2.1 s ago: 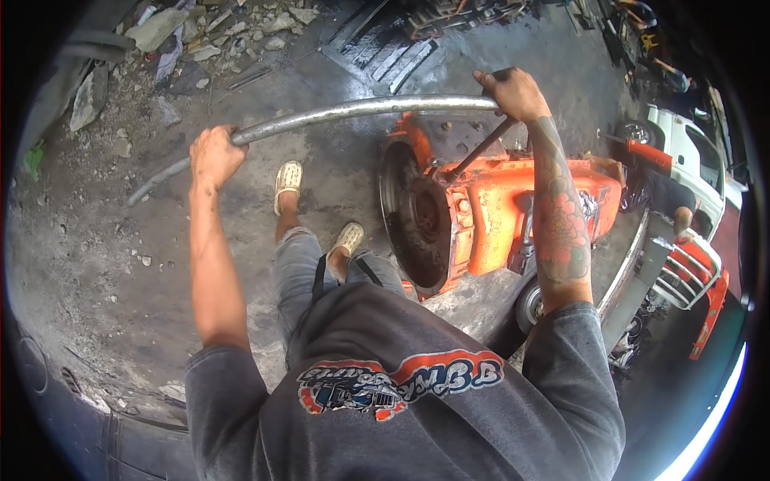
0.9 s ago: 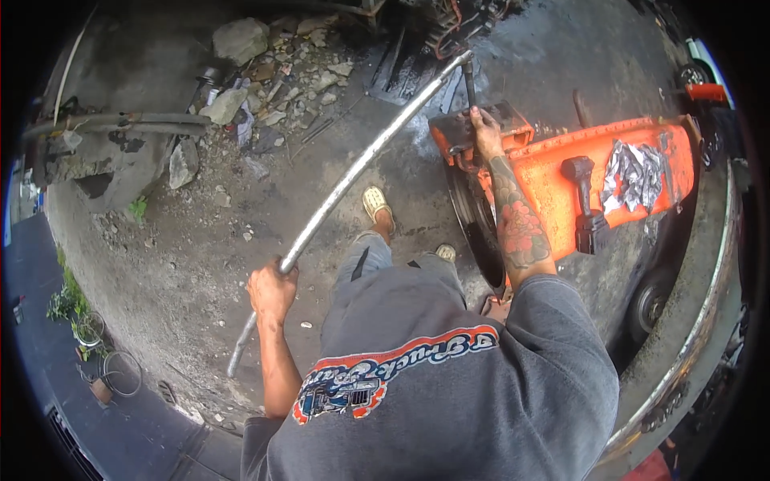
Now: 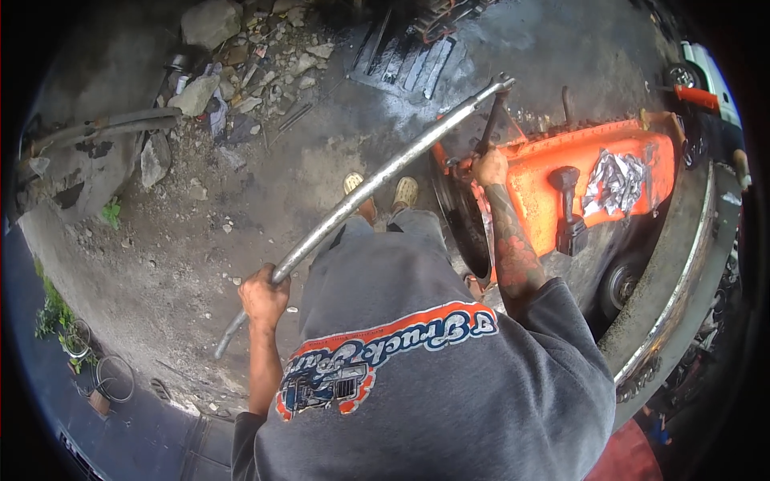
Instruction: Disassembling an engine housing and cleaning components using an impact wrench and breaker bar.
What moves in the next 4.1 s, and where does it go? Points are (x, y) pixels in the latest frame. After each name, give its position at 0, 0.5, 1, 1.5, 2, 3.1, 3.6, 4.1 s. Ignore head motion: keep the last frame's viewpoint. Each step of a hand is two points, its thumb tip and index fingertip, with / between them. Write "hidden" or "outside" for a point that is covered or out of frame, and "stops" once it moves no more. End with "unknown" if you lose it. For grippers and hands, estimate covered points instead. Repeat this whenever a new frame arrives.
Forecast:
long steel breaker bar: (325, 226) (337, 169) (350, 104) (383, 70) (375, 110) (354, 119) (351, 152) (391, 267)
dark socket extension bar: (491, 124) (514, 127) (524, 139) (530, 144) (519, 172) (493, 133) (500, 133) (488, 103)
small impact socket: hidden hidden hidden hidden (487, 166) (474, 154) (485, 167) hidden
left hand: (281, 276)/(275, 271) (291, 204)/(287, 197) (305, 119)/(306, 106) (338, 78)/(338, 63) (322, 103)/(325, 89) (319, 139)/(310, 131) (309, 184)/(301, 176) (381, 309)/(367, 304)
right hand: (474, 153)/(481, 146) (493, 152)/(498, 148) (497, 158)/(505, 156) (500, 160)/(511, 161) (513, 115)/(516, 106) (478, 73)/(495, 86) (479, 63)/(493, 72) (480, 140)/(487, 126)

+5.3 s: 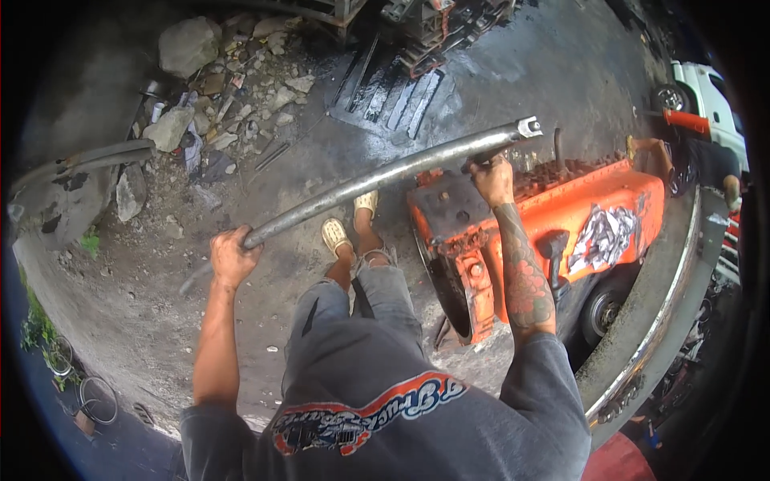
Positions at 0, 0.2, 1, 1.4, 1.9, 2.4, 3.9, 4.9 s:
long steel breaker bar: (307, 208) (308, 199) (311, 208) (297, 168) (315, 116) (371, 101) (342, 270) (288, 160)
dark socket extension bar: (491, 153) (486, 136) (486, 151) (486, 158) (489, 159) (493, 162) hidden (471, 167)
left hand: (256, 245)/(250, 236) (259, 231)/(255, 222) (259, 205)/(252, 201) (248, 169)/(251, 153) (263, 117)/(265, 104) (288, 93)/(283, 91) (294, 297)/(284, 297) (232, 161)/(234, 147)
right hand: (471, 167)/(473, 157) (466, 165)/(466, 154) (452, 177)/(455, 169) (452, 176)/(458, 174) (451, 177)/(459, 175) (477, 175)/(478, 164) (457, 183)/(455, 176) (432, 187)/(435, 179)

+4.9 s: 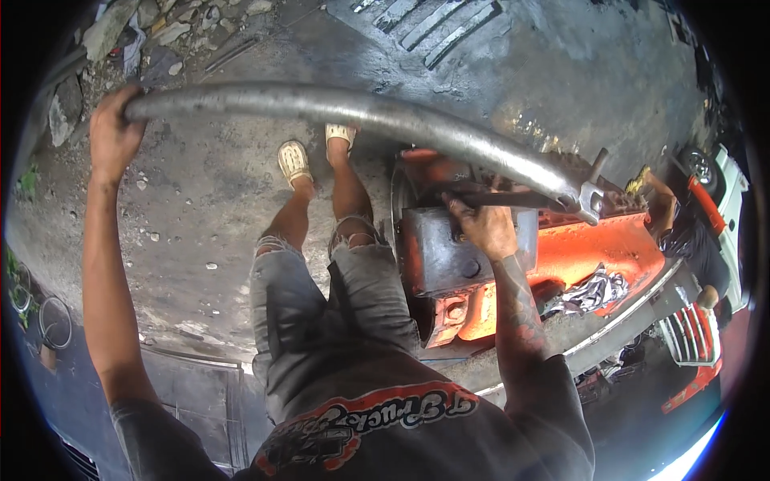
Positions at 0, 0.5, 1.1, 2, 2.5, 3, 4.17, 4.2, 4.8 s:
long steel breaker bar: (229, 97) (239, 82) (231, 208) (294, 370) (267, 315) (339, 207) (314, 278) (316, 280) (325, 236)
dark socket extension bar: (515, 200) (512, 197) (510, 183) (475, 113) (488, 173) (483, 178) hidden hidden hidden
left hand: (136, 110)/(139, 85) (158, 98)/(163, 69) (181, 234)/(175, 225) (292, 401)/(273, 393) (256, 354)/(231, 331) (346, 259)/(323, 212) (321, 303)/(275, 276) (324, 304)/(277, 279) (314, 262)/(282, 260)
right hand: (447, 201)/(455, 186) (451, 194)/(457, 179) (454, 190)/(458, 175) (434, 159)/(442, 151) (543, 141)/(528, 100) (530, 138)/(504, 110) (529, 157)/(498, 104) (528, 159)/(498, 105) (508, 137)/(510, 102)

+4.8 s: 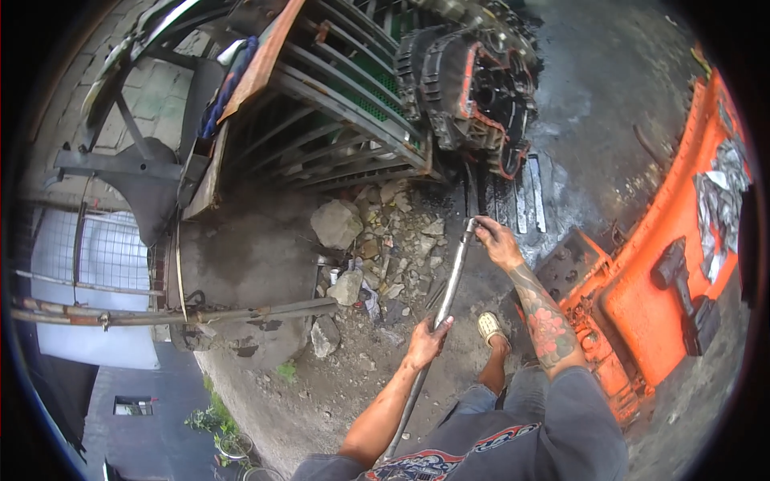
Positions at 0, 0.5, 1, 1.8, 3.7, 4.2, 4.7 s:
long steel breaker bar: (446, 303) (445, 314) (434, 316) hidden hidden hidden hidden
dark socket extension bar: hidden hidden hidden hidden hidden (489, 228) (495, 250)
right hand: (476, 229)/(477, 219) (479, 239)/(481, 219) (475, 232)/(479, 221) (484, 220)/(490, 212) (490, 221)/(499, 217) (485, 226)/(498, 227) (671, 299)/(692, 281)

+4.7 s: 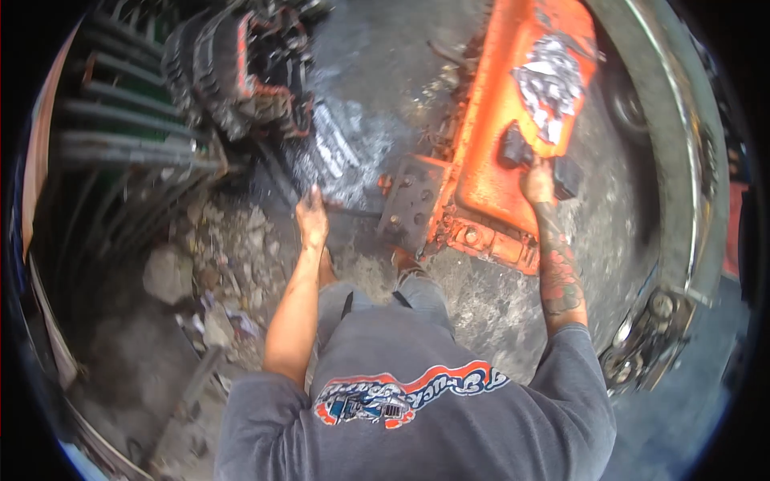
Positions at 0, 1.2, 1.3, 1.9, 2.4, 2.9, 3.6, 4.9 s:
dark socket extension bar: (343, 212) (348, 192) (348, 192) (360, 201) (356, 198) (326, 215) (300, 240) (550, 262)
cordless impact wrench: (533, 159) (316, 174) (316, 170) (302, 181) (291, 189) (263, 207) (280, 232) (600, 311)
left hand: (315, 188)/(325, 201) (365, 180)/(366, 178) (367, 179)/(369, 177) (401, 201)/(397, 199) (400, 197)/(393, 193) (362, 209)/(364, 208) (320, 232)/(319, 237) (527, 251)/(523, 251)
right hand: (523, 170)/(537, 150) (328, 179)/(338, 164) (332, 177)/(340, 162) (323, 190)/(336, 170) (307, 194)/(317, 176) (285, 208)/(297, 191) (302, 233)/(301, 217) (590, 308)/(596, 296)

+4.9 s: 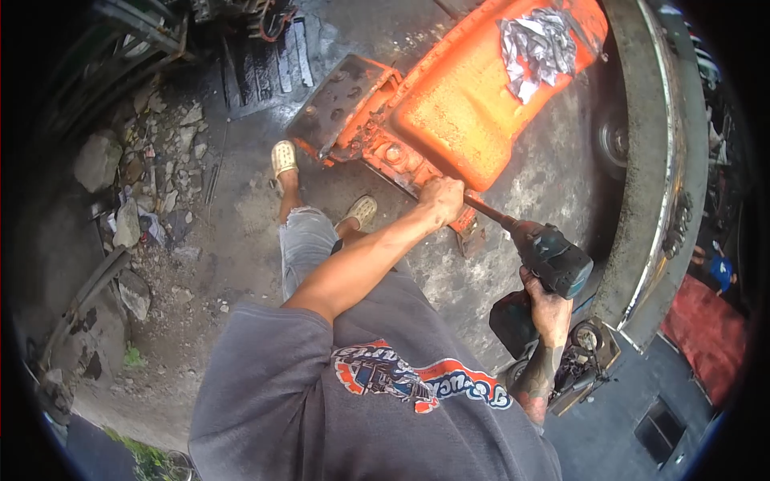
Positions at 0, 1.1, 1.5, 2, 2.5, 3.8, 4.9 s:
dark socket extension bar: (485, 209) (486, 205) (486, 203) (470, 204) (517, 247) (488, 257) (296, 189)
cordless impact wrench: (541, 279) (550, 284) (554, 286) (538, 273) (539, 305) (510, 364) (191, 261)
small impact socket: hidden hidden (325, 243) (370, 234) (487, 214) hidden hidden
left hand: (460, 196)/(456, 196) (279, 183)/(276, 179) (329, 244)/(328, 236) (428, 185)/(434, 178) (507, 235)/(484, 216) (470, 159)/(418, 155) (368, 139)/(364, 160)

